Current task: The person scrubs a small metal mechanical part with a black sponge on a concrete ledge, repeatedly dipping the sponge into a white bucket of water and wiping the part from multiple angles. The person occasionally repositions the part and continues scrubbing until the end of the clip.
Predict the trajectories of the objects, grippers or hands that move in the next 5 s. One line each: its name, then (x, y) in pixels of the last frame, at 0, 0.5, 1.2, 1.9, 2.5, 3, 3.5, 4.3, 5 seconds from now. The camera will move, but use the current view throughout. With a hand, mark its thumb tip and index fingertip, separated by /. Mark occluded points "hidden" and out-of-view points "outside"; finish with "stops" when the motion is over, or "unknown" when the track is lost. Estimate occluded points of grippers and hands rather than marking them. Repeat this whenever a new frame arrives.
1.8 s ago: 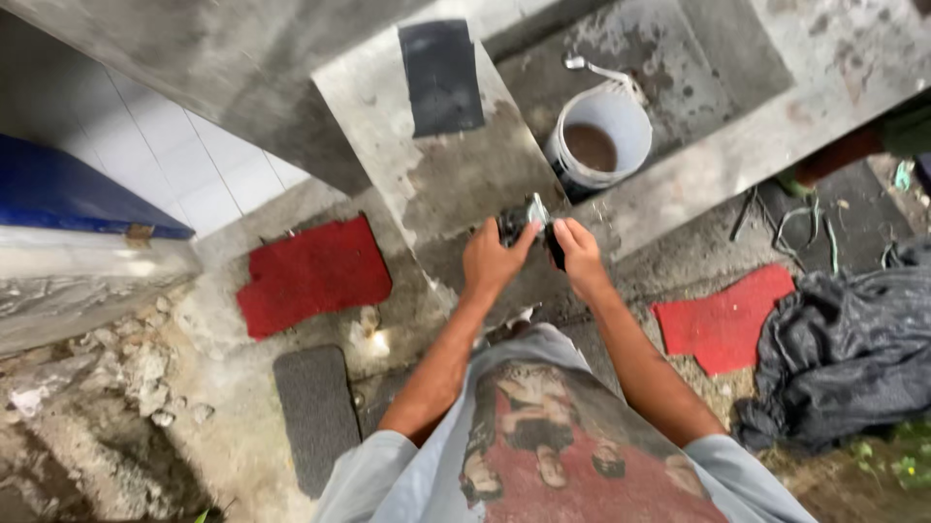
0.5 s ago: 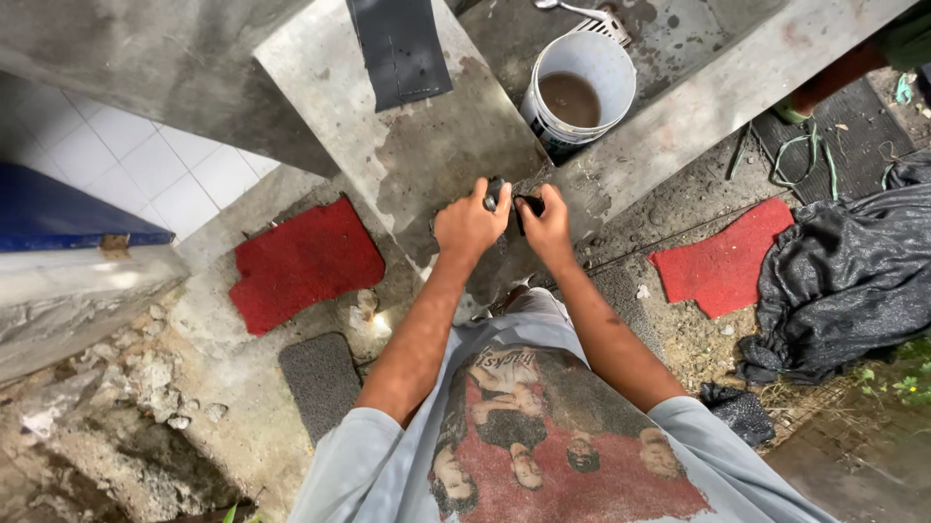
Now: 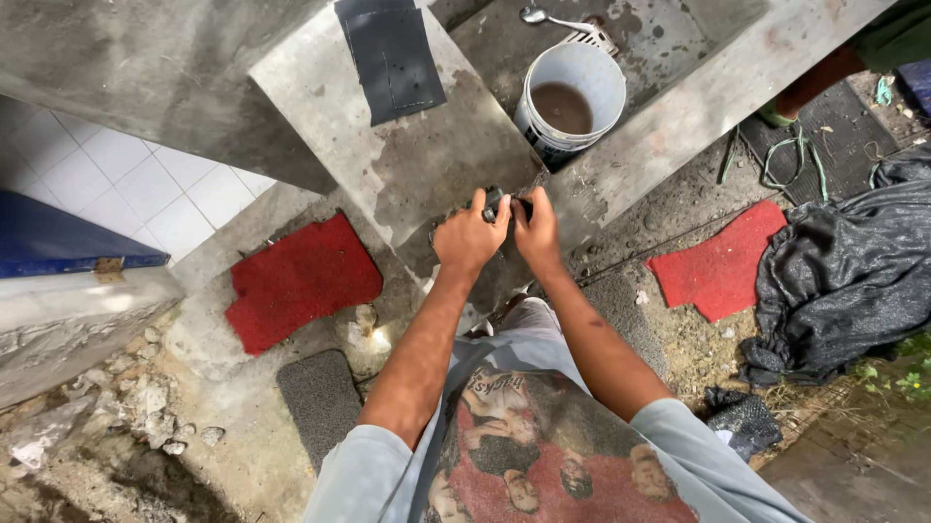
small metal mechanical part: (486, 211) (486, 213) (485, 217) (483, 219) (487, 225) stops
black sponge: (522, 209) (525, 212) (528, 226) (523, 219) (528, 225) (525, 225) (525, 220) (576, 160) hidden
left hand: (507, 201)/(482, 199) (508, 197)/(482, 197) (509, 207)/(481, 200) (505, 208)/(477, 201) (509, 213)/(482, 201) (507, 212)/(480, 205) (508, 217)/(481, 205) (509, 226)/(483, 210) (514, 234)/(478, 209)
right hand: (516, 205)/(525, 205) (517, 202)/(526, 202) (516, 214)/(524, 214) (514, 213)/(523, 212) (517, 214)/(525, 211) (516, 214)/(525, 212) (515, 224)/(523, 219) (561, 148)/(570, 149) (534, 141)/(529, 140)

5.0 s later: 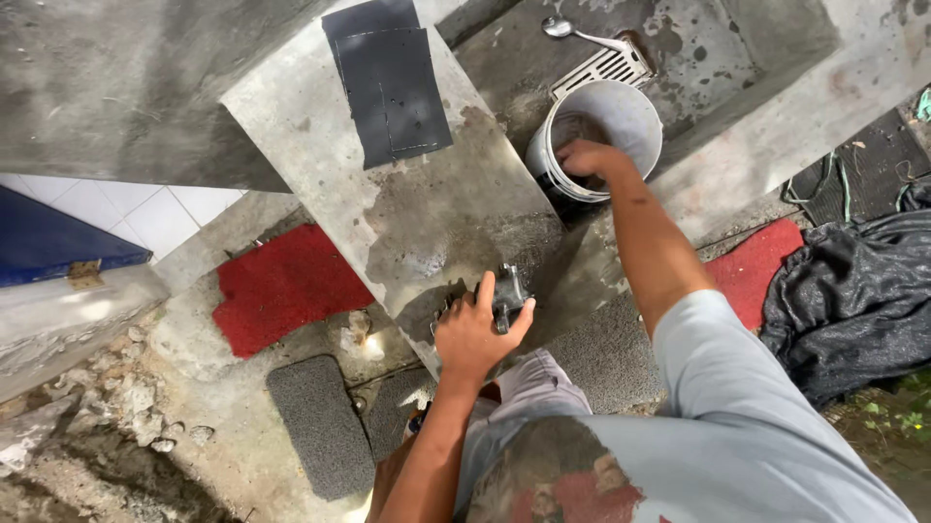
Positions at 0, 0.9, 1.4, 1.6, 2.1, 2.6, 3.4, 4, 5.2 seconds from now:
small metal mechanical part: (498, 295) (502, 295) (500, 281) (506, 281) (507, 276) (503, 272) (501, 275) (507, 269) (507, 265)
black sponge: hidden (517, 275) (540, 287) (542, 308) (548, 283) (546, 272) (536, 267) (540, 244) (547, 272)
left hand: (528, 303)/(490, 272) (527, 287)/(504, 264) (530, 294)/(501, 260) (534, 295)/(500, 263) (527, 310)/(498, 258) (523, 291)/(497, 257) (517, 288)/(494, 257) (523, 288)/(499, 253) (524, 286)/(497, 244)
right hand: (558, 173)/(552, 168) (531, 276)/(519, 264) (551, 289)/(541, 276) (550, 311)/(540, 292) (556, 280)/(547, 269) (529, 274)/(543, 255) (528, 267)/(539, 271) (528, 240)/(546, 245) (538, 259)/(550, 265)

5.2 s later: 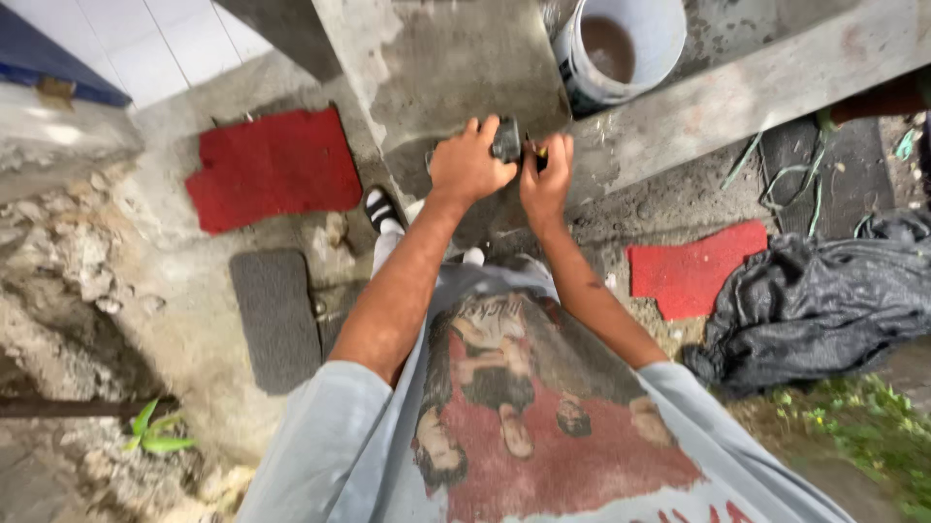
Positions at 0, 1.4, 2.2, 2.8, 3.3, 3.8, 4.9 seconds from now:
black sponge: (535, 154) (537, 141) (536, 129) (530, 124) (528, 117) (520, 127) (551, 160)
right hand: (530, 140)/(540, 146) (527, 133)/(532, 131) (523, 122)/(528, 127) (521, 119)/(528, 114) (520, 120)/(532, 121) (517, 121)/(523, 109) (538, 155)/(541, 155)

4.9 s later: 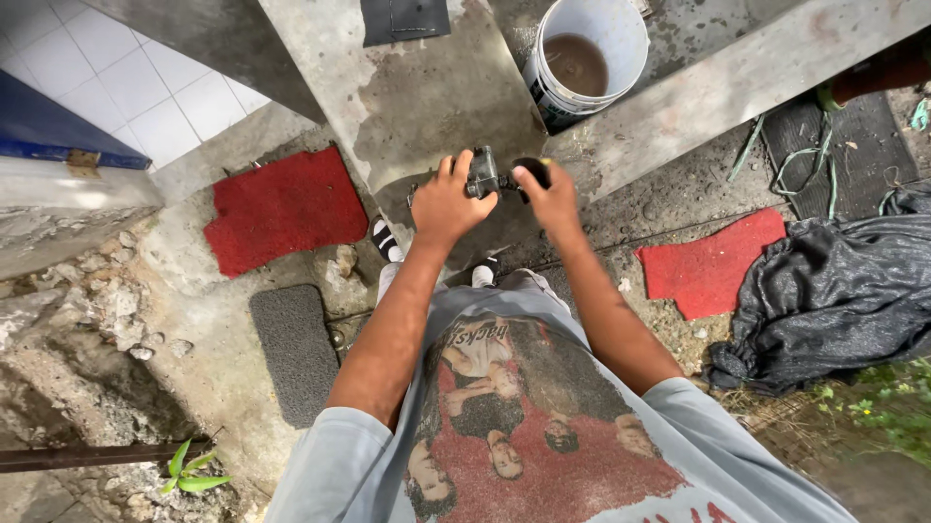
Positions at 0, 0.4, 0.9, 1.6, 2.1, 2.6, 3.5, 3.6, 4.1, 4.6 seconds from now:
small metal mechanical part: (479, 174) (476, 174) (477, 170) (478, 167) (475, 167) (476, 170) (508, 162) (504, 164) (473, 188) (486, 182)
black sponge: (531, 174) (511, 170) (512, 177) (509, 169) (504, 155) (507, 171) (555, 151) (558, 148) (531, 161) (555, 139)
left hand: (490, 192)/(468, 150) (491, 189)/(468, 152) (493, 187)/(469, 144) (493, 185)/(468, 144) (487, 181)/(467, 139) (489, 185)/(466, 146) (523, 179)/(493, 136) (518, 183)/(489, 138) (481, 217)/(458, 160) (482, 169)/(467, 163)
right hand: (517, 171)/(522, 171) (500, 170)/(507, 167) (502, 163)/(511, 163) (502, 161)/(508, 153) (497, 156)/(502, 152) (500, 161)/(506, 148) (549, 146)/(536, 139) (549, 142)/(536, 135) (523, 160)/(512, 160) (552, 130)/(542, 131)

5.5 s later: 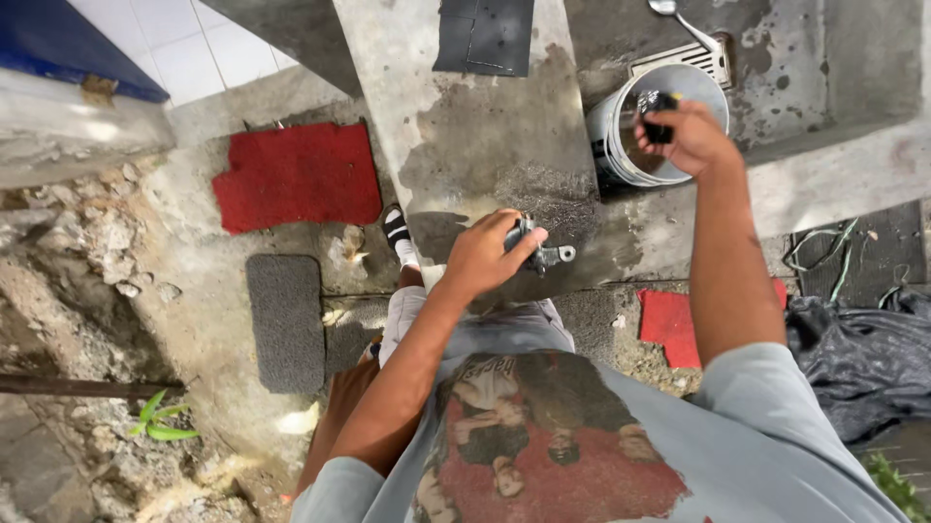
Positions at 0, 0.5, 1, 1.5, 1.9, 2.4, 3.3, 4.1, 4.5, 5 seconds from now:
small metal mechanical part: (532, 247) (535, 249) (541, 234) (531, 229) (521, 227) (519, 235) (532, 237) (534, 245) (536, 251) (529, 242)
black sponge: (658, 116) (557, 226) (551, 242) (573, 215) (563, 224) (588, 247) (547, 212) (545, 217) (547, 224) (543, 208)
left hand: (537, 235)/(521, 218) (528, 237)/(524, 214) (533, 200)/(520, 203) (523, 189)/(517, 203) (520, 192)/(521, 187) (506, 194)/(517, 200) (520, 198)/(516, 208) (523, 200)/(511, 226) (527, 207)/(522, 218) (530, 194)/(506, 222)
right hand: (640, 112)/(632, 113) (553, 231)/(536, 223) (550, 250)/(540, 237) (574, 206)/(568, 203) (564, 219)/(564, 212) (586, 242)/(589, 235) (534, 213)/(547, 215) (532, 220)/(554, 224) (530, 223)/(553, 223) (528, 218)/(548, 212)

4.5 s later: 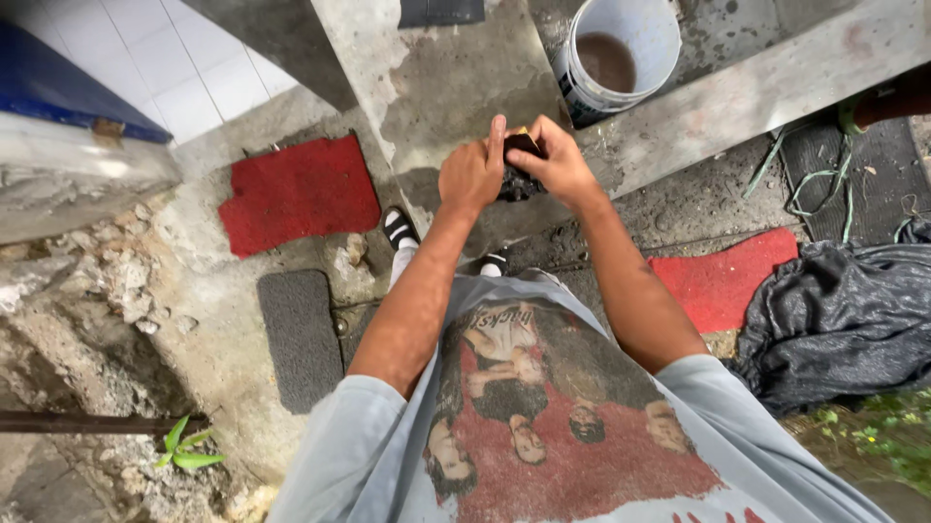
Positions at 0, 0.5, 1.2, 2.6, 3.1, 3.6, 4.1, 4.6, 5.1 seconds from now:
black sponge: (524, 147) (518, 133) (525, 155) (547, 136) (516, 142) (504, 122) (510, 121) (525, 141) (520, 147)
left hand: (500, 126)/(501, 151) (502, 117)/(488, 160) (513, 127)/(486, 141) (498, 126)/(493, 148) (489, 114)/(477, 122) (487, 120)/(459, 111) (483, 111)/(464, 105) (498, 116)/(490, 115) (509, 117)/(498, 128)
right hand: (508, 148)/(529, 144) (505, 146)/(523, 136) (503, 158)/(518, 146) (538, 137)/(536, 132) (497, 145)/(512, 136) (493, 125)/(516, 125) (497, 129)/(517, 122) (507, 154)/(510, 131) (505, 161)/(523, 137)

